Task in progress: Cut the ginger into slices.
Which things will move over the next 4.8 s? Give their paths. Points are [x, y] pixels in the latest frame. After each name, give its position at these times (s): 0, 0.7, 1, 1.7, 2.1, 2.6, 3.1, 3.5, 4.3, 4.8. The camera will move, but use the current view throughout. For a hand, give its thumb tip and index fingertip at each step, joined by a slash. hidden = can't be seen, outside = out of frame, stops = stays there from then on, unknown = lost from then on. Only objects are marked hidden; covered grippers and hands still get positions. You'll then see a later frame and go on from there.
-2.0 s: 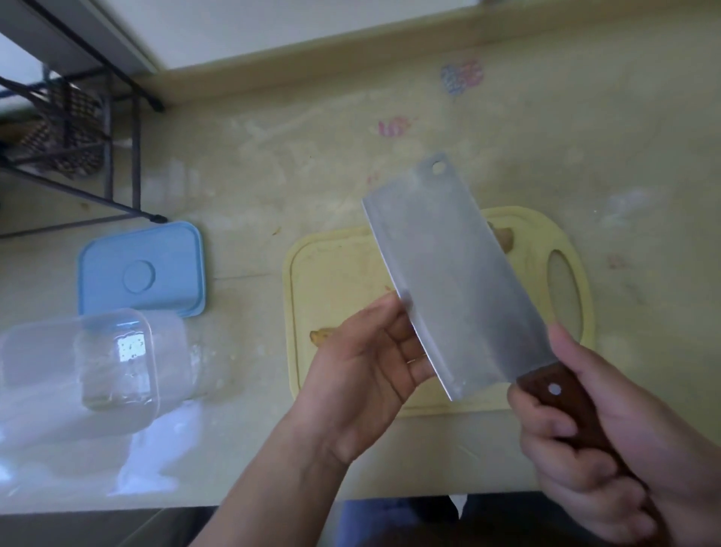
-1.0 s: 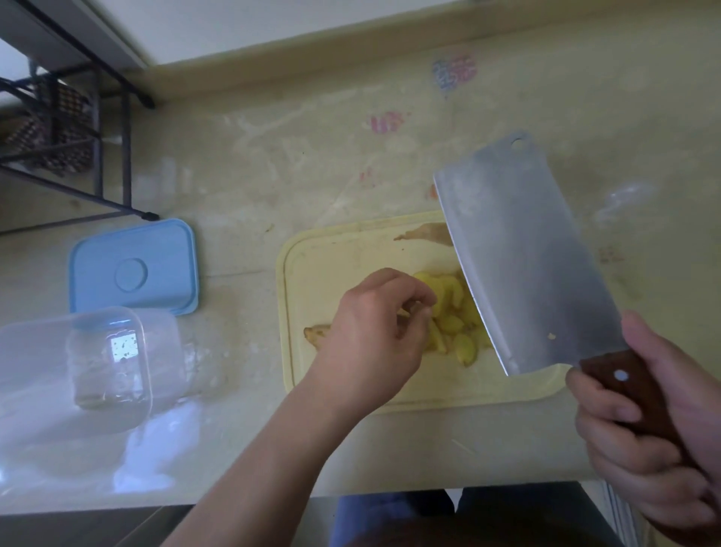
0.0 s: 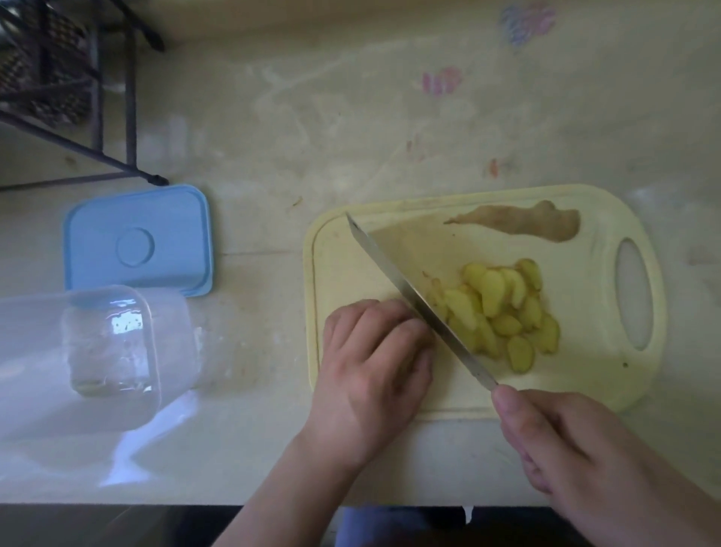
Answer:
steel cleaver with wooden handle: [434, 319] [426, 339] [424, 345] [414, 316] [430, 316] [430, 336] [397, 297] [420, 332] [422, 297] [427, 324]
short piece of ginger root: [397, 338] [398, 344] [399, 347] [398, 349] [399, 358] [399, 356] [396, 357] [396, 357] [395, 356] [400, 360]

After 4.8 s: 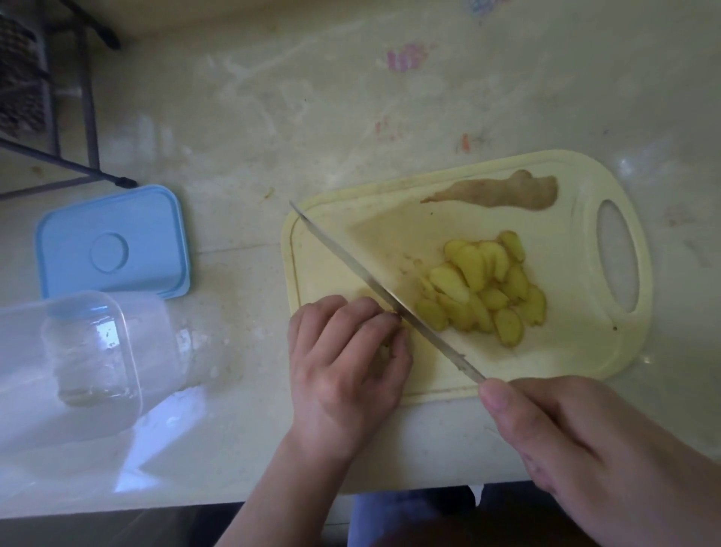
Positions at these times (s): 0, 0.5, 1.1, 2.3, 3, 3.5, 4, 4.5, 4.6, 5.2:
steel cleaver with wooden handle: [400, 305] [397, 310] [391, 303] [384, 292] [364, 284] [369, 305] [357, 284] [463, 221] [483, 224] [562, 201]
left hand: [391, 321]/[387, 322] [391, 318]/[392, 320] [384, 318]/[388, 321] [381, 320]/[383, 323] [381, 319]/[382, 322] [374, 320]/[378, 324] [376, 318]/[377, 320] [387, 323]/[388, 314] [380, 304]/[369, 270] [425, 293]/[433, 262]
right hand: [510, 402]/[520, 434] [489, 383]/[503, 422] [485, 397]/[514, 426] [469, 368]/[501, 423] [430, 336]/[472, 414] [458, 391]/[483, 426] [423, 337]/[449, 404] [533, 248]/[556, 368] [564, 248]/[566, 369] [588, 270]/[580, 358]

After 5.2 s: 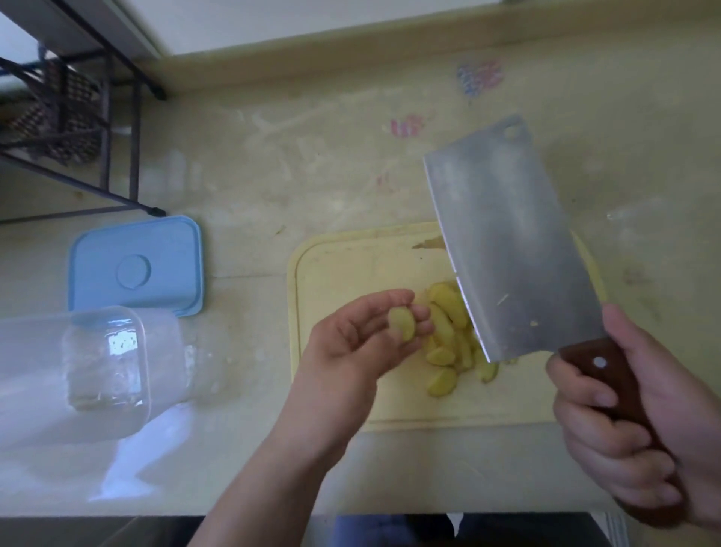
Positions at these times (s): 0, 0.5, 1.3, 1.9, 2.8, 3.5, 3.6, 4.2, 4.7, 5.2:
steel cleaver with wooden handle: [527, 259] [543, 263] [546, 271] [380, 349] [376, 355] [374, 353] [375, 350] [375, 338] [372, 356] [361, 324]
short piece of ginger root: hidden hidden [393, 327] [373, 347] [370, 357] [374, 355] stops
left hand: [408, 329]/[416, 303] [406, 332]/[414, 326] [410, 328]/[401, 328] [368, 356]/[368, 349] [339, 358]/[369, 351] [343, 351]/[369, 351] [345, 353]/[370, 351] [343, 352]/[362, 349] stops
right hand: [551, 319]/[536, 397] [629, 315]/[605, 416] [650, 328]/[613, 435] [443, 427]/[465, 462] [453, 440]/[471, 459] [454, 419]/[456, 477] [453, 415]/[472, 478] [438, 409]/[483, 463] [449, 425]/[460, 465] [423, 369]/[476, 443]

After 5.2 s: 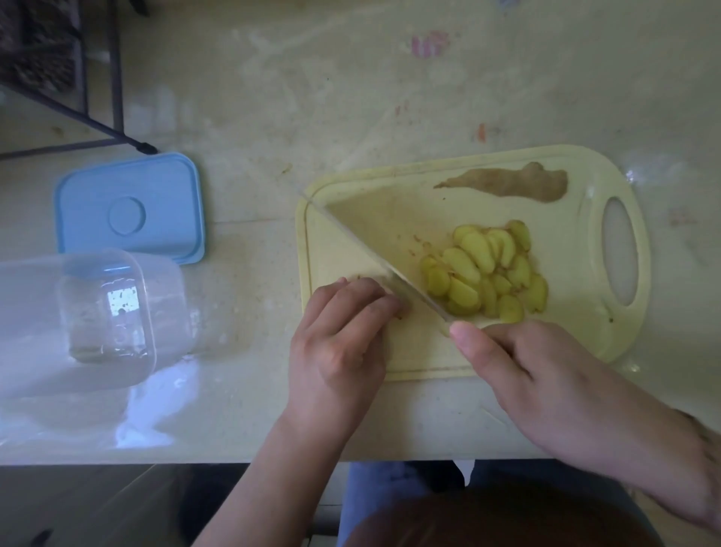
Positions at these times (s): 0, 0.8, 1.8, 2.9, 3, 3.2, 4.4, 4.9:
steel cleaver with wooden handle: [383, 264] [366, 273] [363, 273] [366, 267] [367, 266] [367, 275] [362, 270] [371, 290]
short piece of ginger root: [392, 299] [386, 297] [382, 298] [385, 299] [386, 298] [384, 300] [381, 299] [375, 301]
left hand: [359, 299]/[380, 299] [363, 295]/[386, 296] [364, 301]/[381, 297] [359, 301]/[377, 297] [358, 301]/[377, 298] [350, 303]/[371, 300] [352, 301]/[372, 301] [351, 298]/[365, 303]
right hand: [456, 309]/[507, 389] [437, 324]/[503, 388] [426, 322]/[493, 389] [431, 307]/[495, 373] [439, 300]/[488, 373] [451, 341]/[484, 395] [432, 325]/[464, 382] [455, 358]/[493, 408]

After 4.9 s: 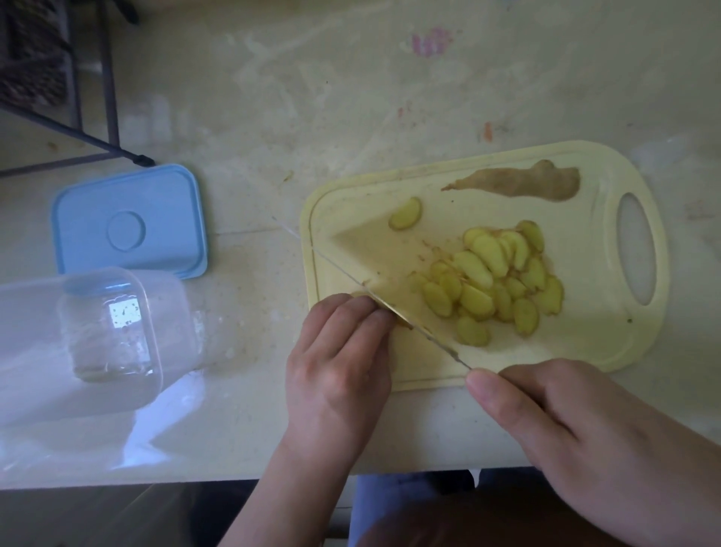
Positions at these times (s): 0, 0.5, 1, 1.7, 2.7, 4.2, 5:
steel cleaver with wooden handle: [383, 302] [384, 308] [395, 268] [376, 306] [381, 283] [370, 304] [369, 303]
short piece of ginger root: [385, 310] [383, 310] [383, 308] [383, 311] [380, 307] [372, 311] [370, 310]
left hand: [360, 308]/[375, 312] [356, 310]/[376, 311] [358, 316]/[375, 314] [355, 316]/[370, 316] [349, 314]/[369, 311] [338, 315]/[366, 313] [334, 316]/[367, 316]
right hand: [479, 376]/[515, 421] [504, 398]/[489, 401] [464, 302]/[519, 378] [468, 393]/[505, 424] [457, 332]/[493, 396] [461, 376]/[486, 410] [504, 398]/[460, 384]

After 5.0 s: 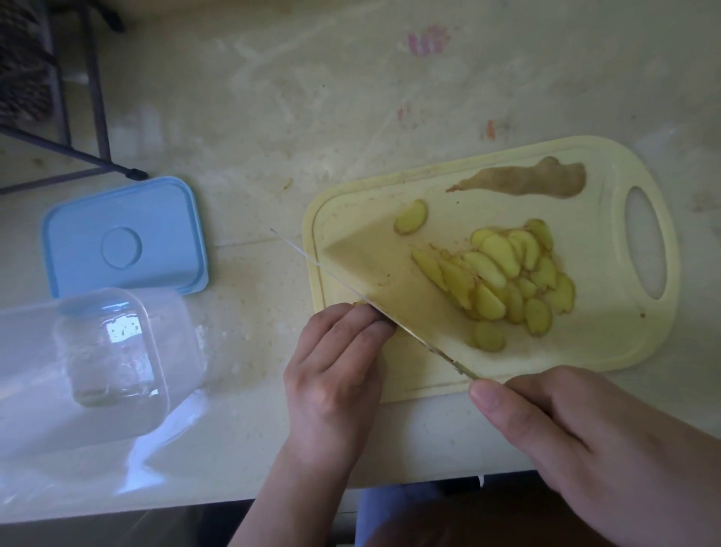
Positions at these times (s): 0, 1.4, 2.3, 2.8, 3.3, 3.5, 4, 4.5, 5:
steel cleaver with wooden handle: [385, 315] [419, 284] [411, 287] [415, 287] [409, 295] [416, 317] [420, 337] [417, 331] [404, 318]
short piece of ginger root: [380, 318] [386, 296] [399, 320] [397, 317] [397, 325] [400, 326] [402, 323] stops
left hand: [343, 326]/[377, 324] [356, 313]/[378, 301] [396, 347]/[392, 306] [397, 325]/[385, 330] [400, 342]/[386, 351] [382, 332]/[386, 321] [380, 325]/[388, 330] [382, 328]/[389, 325] [383, 329]/[394, 320]
right hand: [551, 419]/[480, 391] [495, 358]/[548, 406] [494, 365]/[520, 414] [506, 368]/[518, 413] [504, 377]/[514, 414] [517, 401]/[510, 451] [530, 408]/[517, 475] [534, 417]/[513, 466] [550, 392]/[473, 407]

